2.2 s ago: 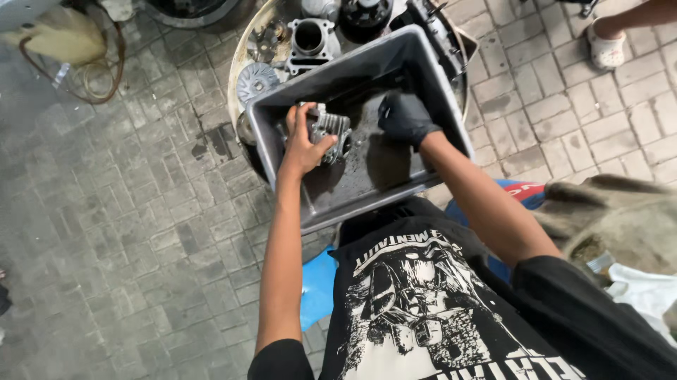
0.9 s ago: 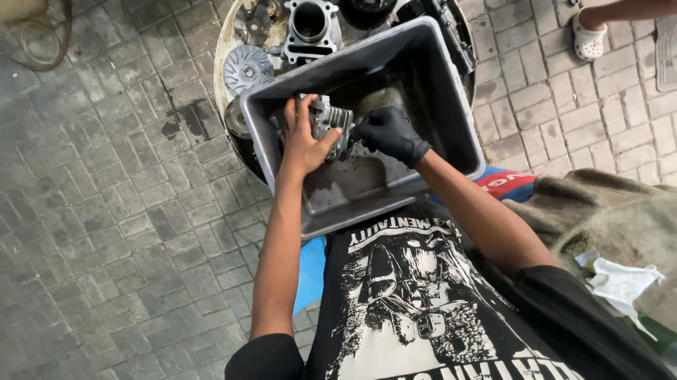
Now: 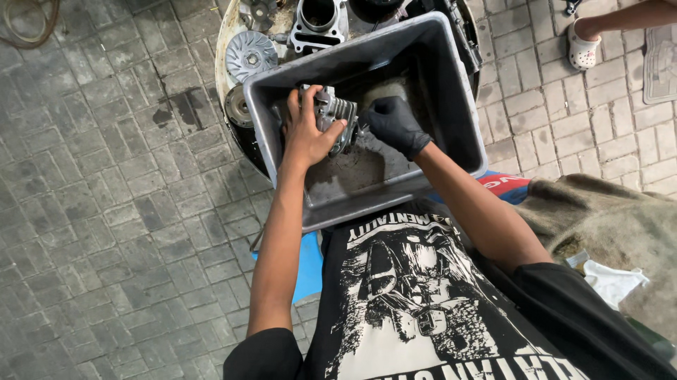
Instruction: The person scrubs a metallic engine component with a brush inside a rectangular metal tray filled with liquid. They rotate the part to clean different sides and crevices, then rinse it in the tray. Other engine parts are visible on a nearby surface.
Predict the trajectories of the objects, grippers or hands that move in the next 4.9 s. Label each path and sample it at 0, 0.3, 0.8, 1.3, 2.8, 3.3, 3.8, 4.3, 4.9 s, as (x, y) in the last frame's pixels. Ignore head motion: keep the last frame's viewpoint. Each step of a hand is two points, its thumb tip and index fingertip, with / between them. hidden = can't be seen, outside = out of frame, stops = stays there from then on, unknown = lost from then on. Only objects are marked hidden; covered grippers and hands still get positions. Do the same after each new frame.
right hand: (364, 112)/(364, 120) (357, 121)/(357, 129) (363, 113)/(362, 120) (358, 112)/(357, 125) (360, 112)/(359, 124) (370, 112)/(373, 117) (362, 119)/(365, 109) (356, 122)/(363, 121) (356, 134)/(360, 130)

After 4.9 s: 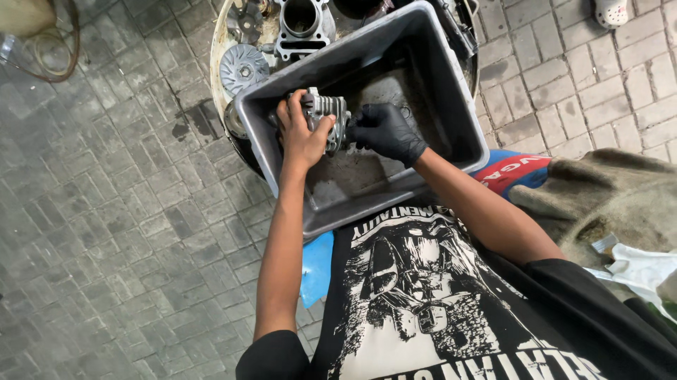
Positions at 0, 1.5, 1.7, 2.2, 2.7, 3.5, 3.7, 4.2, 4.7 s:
small cleaning brush: (350, 128) (346, 114) (348, 124) (344, 114) (345, 113) (346, 110) (351, 116) hidden hidden
right hand: (349, 135)/(352, 131) (346, 119)/(349, 119) (344, 133)/(348, 131) (347, 119)/(350, 120) (346, 123)/(348, 122) (347, 116)/(352, 114) (354, 118)/(360, 117) (340, 129)/(348, 130) (343, 111)/(346, 112)

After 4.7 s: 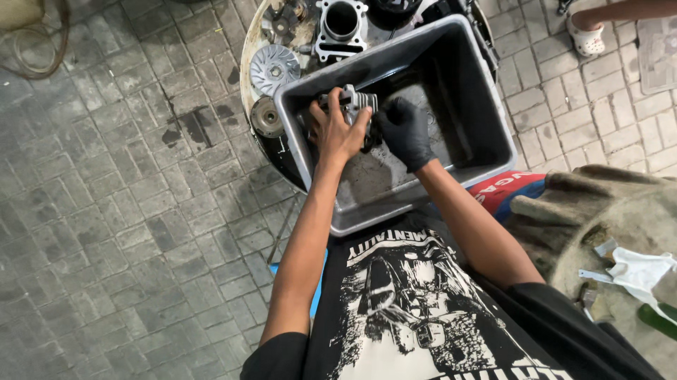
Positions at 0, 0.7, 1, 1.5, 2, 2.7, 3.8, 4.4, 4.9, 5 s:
left hand: (369, 110)/(342, 93) (372, 113)/(346, 92) (371, 109)/(346, 93) (370, 103)/(349, 93) (372, 106)/(349, 92) (376, 113)/(356, 94) (370, 112)/(353, 94) stops
right hand: (378, 113)/(380, 114) (379, 116)/(381, 114) (382, 117)/(382, 111) (383, 110)/(381, 110) (380, 108)/(380, 112) (392, 107)/(391, 114) (380, 121)/(383, 125) (380, 123)/(384, 129) (383, 111)/(384, 111) (375, 125)/(380, 125)

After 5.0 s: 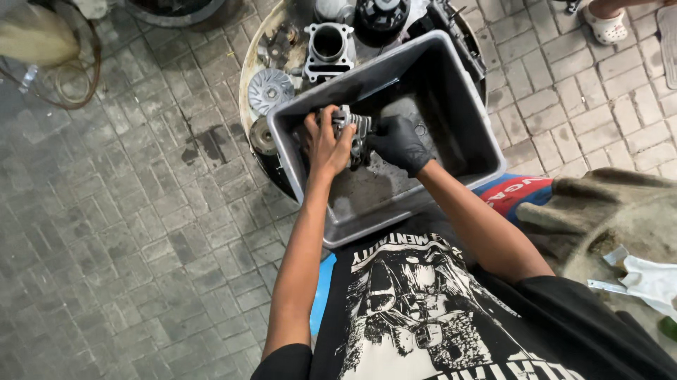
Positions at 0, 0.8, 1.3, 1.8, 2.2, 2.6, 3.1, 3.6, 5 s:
finned metal cylinder head: (347, 135) (345, 137) (349, 140) (348, 141) (350, 141) (353, 133) (352, 140) (337, 139) (330, 131)
small cleaning brush: (371, 128) (369, 121) (373, 123) (385, 124) (384, 144) (391, 137) (389, 148) (371, 150) (358, 153)
left hand: (354, 127)/(339, 111) (353, 127)/(336, 111) (355, 131)/(338, 114) (352, 131)/(334, 115) (362, 143)/(335, 117) (349, 141)/(327, 116) (340, 155)/(329, 124) (312, 154)/(318, 121) (351, 161)/(333, 116)
right hand: (366, 139)/(371, 138) (366, 125)/(371, 124) (370, 122)/(376, 124) (387, 116)/(393, 121) (385, 130)/(386, 139) (385, 114)/(385, 117) (385, 125)/(384, 129) (369, 132)/(366, 136) (337, 150)/(345, 148)

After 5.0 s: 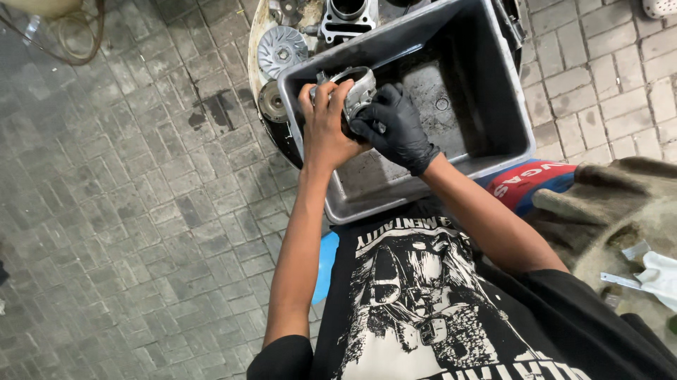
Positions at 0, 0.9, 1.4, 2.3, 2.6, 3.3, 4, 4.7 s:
small cleaning brush: (376, 126) (373, 122) (380, 115) (373, 113) (373, 116) (363, 110) (359, 115) (362, 115)
right hand: (354, 121)/(362, 120) (352, 119)/(359, 121) (364, 103)/(373, 109) (381, 111)/(385, 109) (381, 116)/(384, 118) (362, 102)/(374, 101) (355, 105)/(364, 102) (357, 108)/(367, 100)

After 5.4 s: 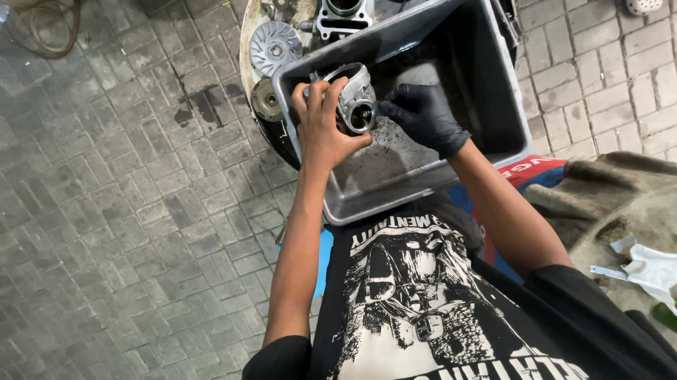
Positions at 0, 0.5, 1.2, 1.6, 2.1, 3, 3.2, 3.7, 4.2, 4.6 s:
right hand: (378, 108)/(385, 107) (374, 115)/(380, 111) (377, 111)/(383, 117) (377, 112)/(380, 119) (377, 114)/(380, 119) (376, 123)/(382, 127) (375, 107)/(383, 105) (367, 119)/(373, 123) (369, 111)/(378, 114) (367, 115)/(380, 116)

